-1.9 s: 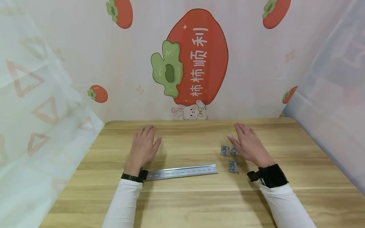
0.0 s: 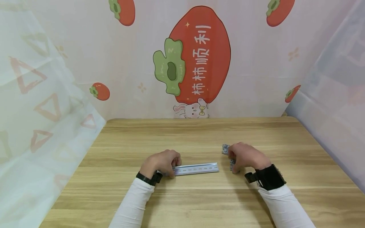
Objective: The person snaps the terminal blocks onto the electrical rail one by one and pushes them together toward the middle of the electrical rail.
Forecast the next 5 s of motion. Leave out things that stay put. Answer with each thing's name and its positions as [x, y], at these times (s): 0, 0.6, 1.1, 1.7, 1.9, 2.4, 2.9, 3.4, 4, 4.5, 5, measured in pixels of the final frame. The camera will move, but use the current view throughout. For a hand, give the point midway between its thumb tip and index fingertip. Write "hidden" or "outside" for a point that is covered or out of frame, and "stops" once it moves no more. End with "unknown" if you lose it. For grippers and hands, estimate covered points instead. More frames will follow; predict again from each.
gray terminal block: [233, 165] [233, 164] [223, 158] [206, 154] [200, 154] [193, 157] [189, 161] [187, 162] stops
right hand: [230, 166] [229, 167] [218, 160] [201, 155] [197, 155] [191, 157] [185, 160] [184, 162] stops

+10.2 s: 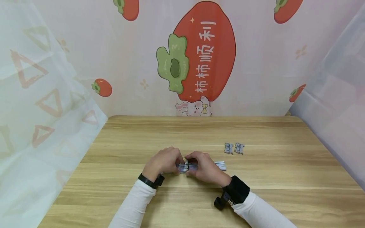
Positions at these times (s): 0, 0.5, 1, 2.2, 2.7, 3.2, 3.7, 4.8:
right hand: [183, 166] [183, 166] [182, 166] [182, 166] [181, 166] [181, 166] [183, 165] [197, 148]

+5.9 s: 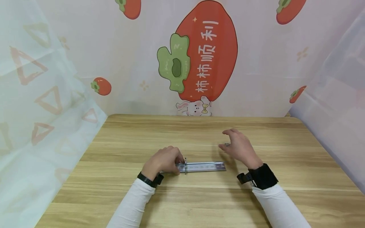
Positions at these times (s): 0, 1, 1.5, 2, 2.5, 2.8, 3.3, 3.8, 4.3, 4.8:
right hand: [219, 140] [231, 142] [234, 147] [234, 147] stops

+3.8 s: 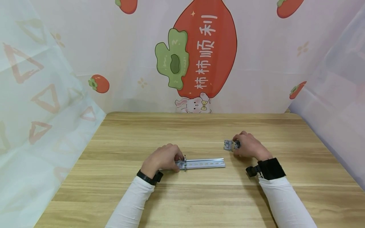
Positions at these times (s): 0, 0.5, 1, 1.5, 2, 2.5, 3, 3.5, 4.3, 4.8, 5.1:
gray terminal block: [237, 145] [238, 145] [239, 145] [239, 145] [239, 145] [239, 145] [239, 143] [237, 140] [223, 141] [215, 145] [212, 147]
right hand: [232, 147] [233, 147] [234, 147] [235, 147] [235, 147] [235, 147] [234, 144] [231, 143] [217, 145] [209, 150] [206, 151]

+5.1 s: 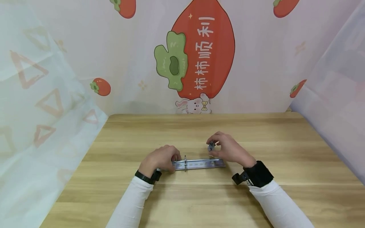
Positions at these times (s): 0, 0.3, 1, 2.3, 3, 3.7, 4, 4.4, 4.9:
gray terminal block: [212, 146] [211, 147] [208, 149] [192, 160] [192, 161] stops
right hand: [206, 151] [205, 151] [204, 152] [189, 162] [190, 164] stops

